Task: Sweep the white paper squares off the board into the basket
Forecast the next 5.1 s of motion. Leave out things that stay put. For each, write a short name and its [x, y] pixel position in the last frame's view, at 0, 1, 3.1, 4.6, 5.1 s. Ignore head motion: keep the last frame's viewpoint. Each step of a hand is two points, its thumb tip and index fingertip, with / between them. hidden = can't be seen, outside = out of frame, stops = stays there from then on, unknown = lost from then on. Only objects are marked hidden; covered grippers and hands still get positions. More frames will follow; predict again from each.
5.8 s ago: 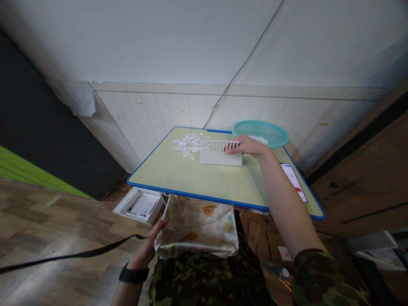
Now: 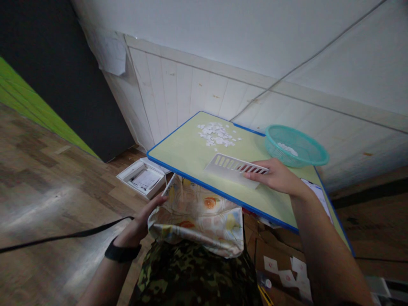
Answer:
white slotted plastic scraper: [235, 170] [245, 154] [229, 149] [224, 181] [246, 154]
right hand: [246, 177]/[239, 172] [253, 161]/[249, 157] [239, 153]/[237, 155] [237, 188]/[227, 184] [256, 159]/[253, 156]

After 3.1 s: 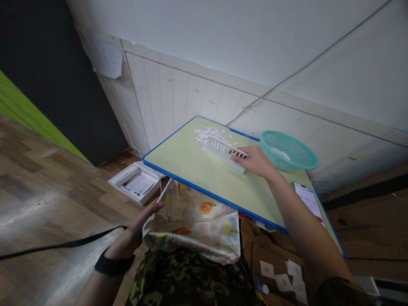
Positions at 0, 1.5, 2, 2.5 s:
white slotted plastic scraper: [226, 155] [222, 186] [242, 159] [244, 151]
left hand: [164, 204]/[164, 206] [166, 204]/[171, 202] [165, 205]/[170, 204] [166, 210]/[166, 209]
right hand: [235, 158]/[234, 160] [234, 194]/[225, 189] [251, 164]/[249, 161] [252, 154]/[248, 152]

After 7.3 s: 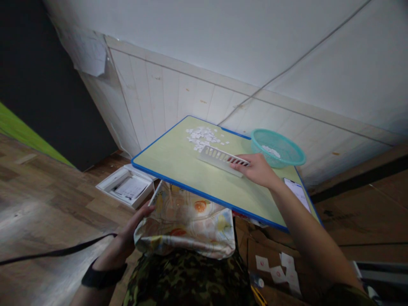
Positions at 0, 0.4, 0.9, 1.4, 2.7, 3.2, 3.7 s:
white slotted plastic scraper: [222, 160] [222, 172] [222, 193] [235, 163] [235, 160] [235, 170] [228, 187]
right hand: [233, 166]/[228, 163] [234, 180]/[226, 176] [235, 200]/[225, 195] [245, 169]/[240, 165] [245, 165]/[242, 164] [244, 175]/[238, 173] [242, 195]/[232, 189]

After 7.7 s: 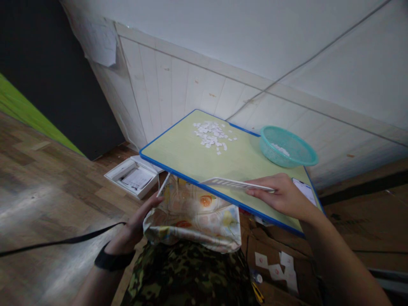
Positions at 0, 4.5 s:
white slotted plastic scraper: [236, 185] [239, 150]
right hand: [250, 191]/[240, 186] [249, 154]/[244, 152]

